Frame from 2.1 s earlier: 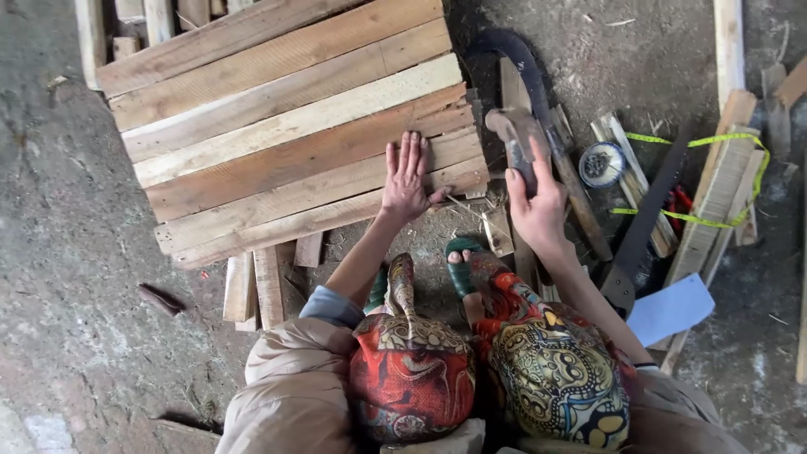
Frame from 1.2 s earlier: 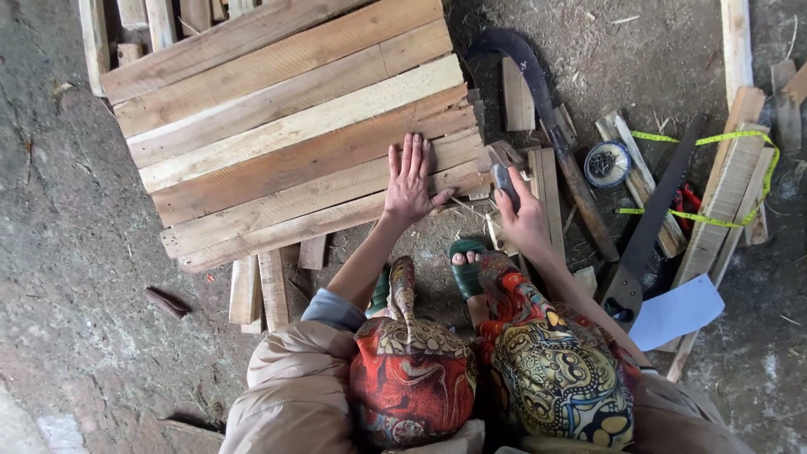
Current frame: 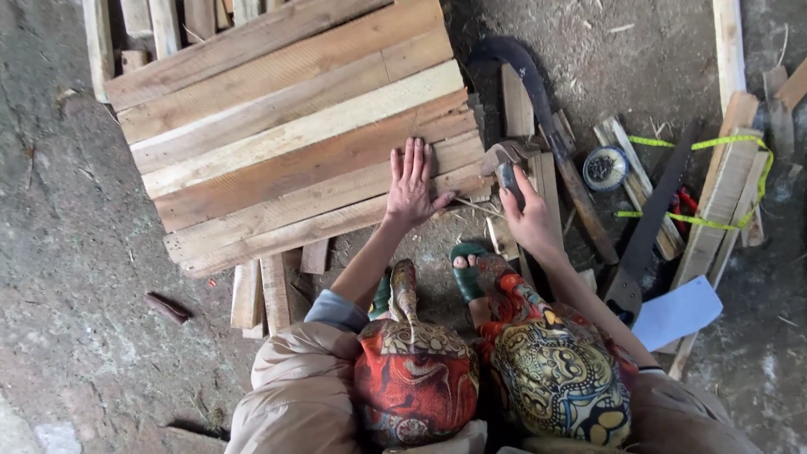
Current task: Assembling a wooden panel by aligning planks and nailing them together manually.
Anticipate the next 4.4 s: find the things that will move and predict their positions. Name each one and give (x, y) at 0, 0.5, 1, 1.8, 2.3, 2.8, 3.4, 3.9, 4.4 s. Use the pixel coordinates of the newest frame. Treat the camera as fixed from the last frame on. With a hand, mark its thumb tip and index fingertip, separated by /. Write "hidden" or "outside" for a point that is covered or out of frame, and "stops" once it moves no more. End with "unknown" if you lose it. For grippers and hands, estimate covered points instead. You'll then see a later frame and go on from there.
claw hammer: (509, 182) (505, 172) (500, 158) (501, 176) (517, 165) (523, 164) (554, 192) (551, 183) (549, 176)
long grey-brown plank: (252, 37) (252, 37) (252, 37) (252, 37) (252, 37) (252, 37) (252, 37) (252, 37) outside
left hand: (453, 194)/(426, 144) (456, 195)/(427, 144) (455, 193)/(428, 143) (453, 190)/(426, 140) (453, 191)/(425, 141) (452, 190)/(425, 141) (452, 189)/(424, 140) (310, 225)/(321, 226) (285, 226)/(300, 233)
right hand: (499, 193)/(509, 168) (496, 184)/(506, 157) (493, 177)/(504, 152) (490, 183)/(502, 158) (505, 177)/(516, 146) (505, 176)/(516, 148) (545, 199)/(558, 174) (495, 148)/(492, 136) (480, 144)/(487, 132)

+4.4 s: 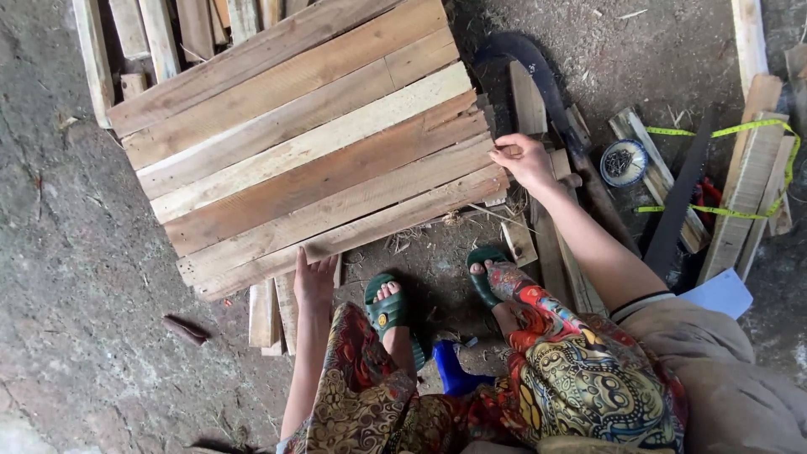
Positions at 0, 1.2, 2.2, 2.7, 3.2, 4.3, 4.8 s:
wooden plank panel: (306, 150) (309, 152) (309, 153) (312, 152) (315, 133) (300, 152) (304, 156)
long grey-brown plank: (262, 53) (266, 55) (271, 57) (259, 56) hidden (223, 79) (240, 75)
left hand: (299, 248)/(315, 252) (290, 244)/(302, 243) (290, 244)/(297, 245) (277, 245)/(288, 243) (251, 259)/(251, 258) (181, 265)/(186, 269) (179, 263)/(190, 272)
right hand: (492, 153)/(498, 140) (493, 143)/(496, 137) (496, 155)/(492, 133) (486, 142)/(494, 139) (475, 144)/(496, 128) (472, 155)/(493, 138) (473, 153)/(491, 145)

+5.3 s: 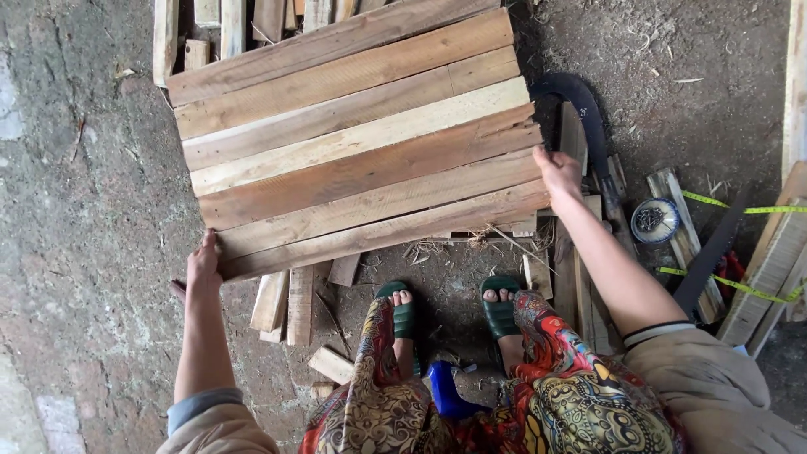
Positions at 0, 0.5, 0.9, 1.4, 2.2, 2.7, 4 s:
claw hammer: (593, 221) (593, 221) (593, 221) (593, 221) (605, 267) (650, 244) (606, 170)
wooden plank panel: (361, 140) (372, 131) (374, 127) (375, 127) (363, 137) (359, 133) (367, 133)
long grey-brown plank: (334, 43) (324, 41) (329, 38) (333, 39) (326, 52) (316, 47) (318, 45)
left hand: (210, 229)/(213, 241) (238, 240)/(244, 254) (238, 242)/(249, 246) (238, 236)/(245, 240) (236, 233)/(248, 239) (232, 225)/(250, 242) (233, 228)/(252, 245)
right hand: (532, 149)/(541, 155) (552, 105)/(557, 115) (548, 106)/(549, 116) (559, 110)/(556, 124) (578, 274)/(601, 268) (604, 266)/(614, 259) (578, 172)/(585, 158)

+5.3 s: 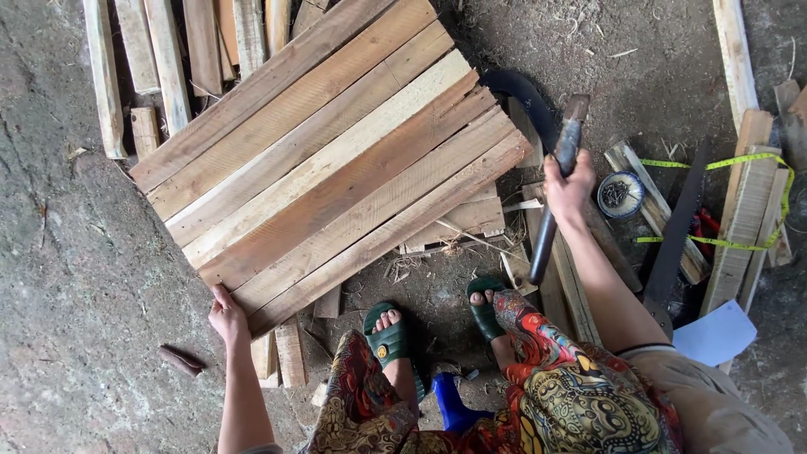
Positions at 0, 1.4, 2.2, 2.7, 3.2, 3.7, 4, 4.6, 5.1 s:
claw hammer: (557, 183) (573, 248) stops
wooden plank panel: (328, 161) (324, 164) (335, 169) (331, 169) (332, 169) (343, 191) (349, 197) (347, 204) (347, 205)
left hand: (217, 284)/(237, 293) (217, 285)/(235, 293) (171, 240)/(191, 249) (169, 238)/(185, 248) (166, 236)/(183, 246) (160, 227)/(176, 241) (163, 226)/(181, 240) (167, 236)/(186, 246) (169, 241)/(184, 252)
right hand: (549, 158)/(556, 159) (562, 143)/(566, 135) (478, 86)/(485, 101) (479, 92)/(483, 103) (500, 75)/(496, 100) (508, 106)/(505, 127) (506, 135)/(505, 143) (502, 163)/(503, 152) (501, 166)/(501, 152)

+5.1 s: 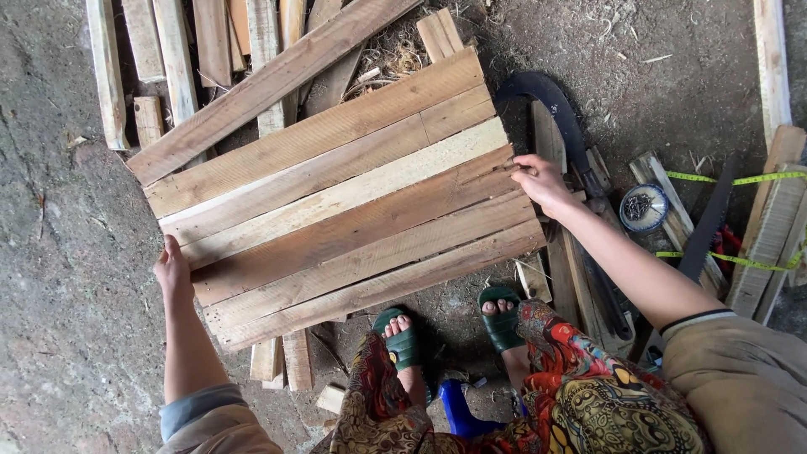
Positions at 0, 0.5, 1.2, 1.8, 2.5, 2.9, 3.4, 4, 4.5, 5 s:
wooden plank panel: (353, 207) (350, 193) (344, 197) (343, 194) (343, 191) (342, 191) (339, 195) (338, 179) (332, 179) (341, 182)
left hand: (168, 235)/(182, 246) (194, 271)/(208, 286) (193, 265)/(198, 271) (195, 271)/(191, 268) (197, 274)/(192, 271) (197, 275)/(192, 270) (197, 280)/(191, 273) (198, 298)/(201, 299) (191, 313)/(200, 311) (216, 296)/(213, 300)
right hand: (514, 176)/(515, 161) (521, 171)/(520, 156) (508, 181)/(514, 166) (505, 180)/(509, 166) (505, 175)/(509, 166) (505, 174)/(510, 164) (504, 175)/(510, 166) (493, 157)/(503, 149) (487, 153)/(498, 145) (504, 162)/(513, 153)

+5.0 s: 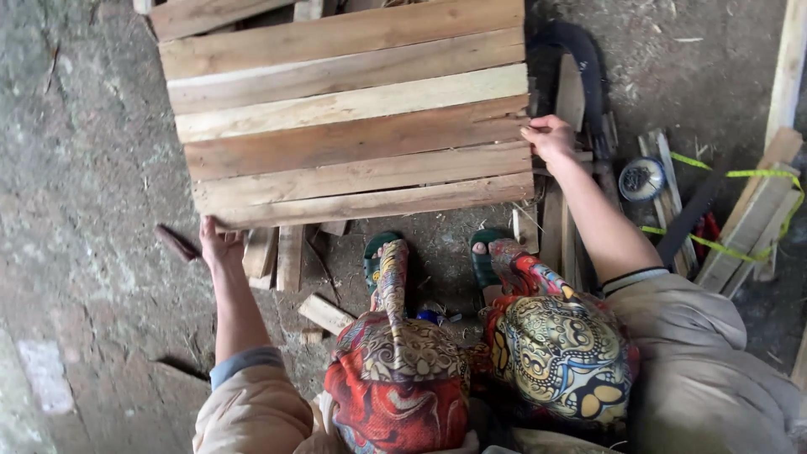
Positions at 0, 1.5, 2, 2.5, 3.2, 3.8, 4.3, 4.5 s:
long grey-brown plank: (233, 8) (233, 8) (233, 8) (233, 8) (233, 8) outside outside (336, 4)
left hand: (206, 208)/(202, 212) (205, 214)/(186, 232) (485, 174)/(491, 133) (487, 180)/(491, 131) (486, 179)/(485, 130) (490, 175)/(487, 127) (491, 180)/(489, 132) (488, 180)/(489, 134)
right hand: (523, 128)/(534, 122) (516, 137)/(523, 134) (517, 131)/(526, 129) (517, 133)/(524, 128) (509, 13)/(510, 8) outside outside outside

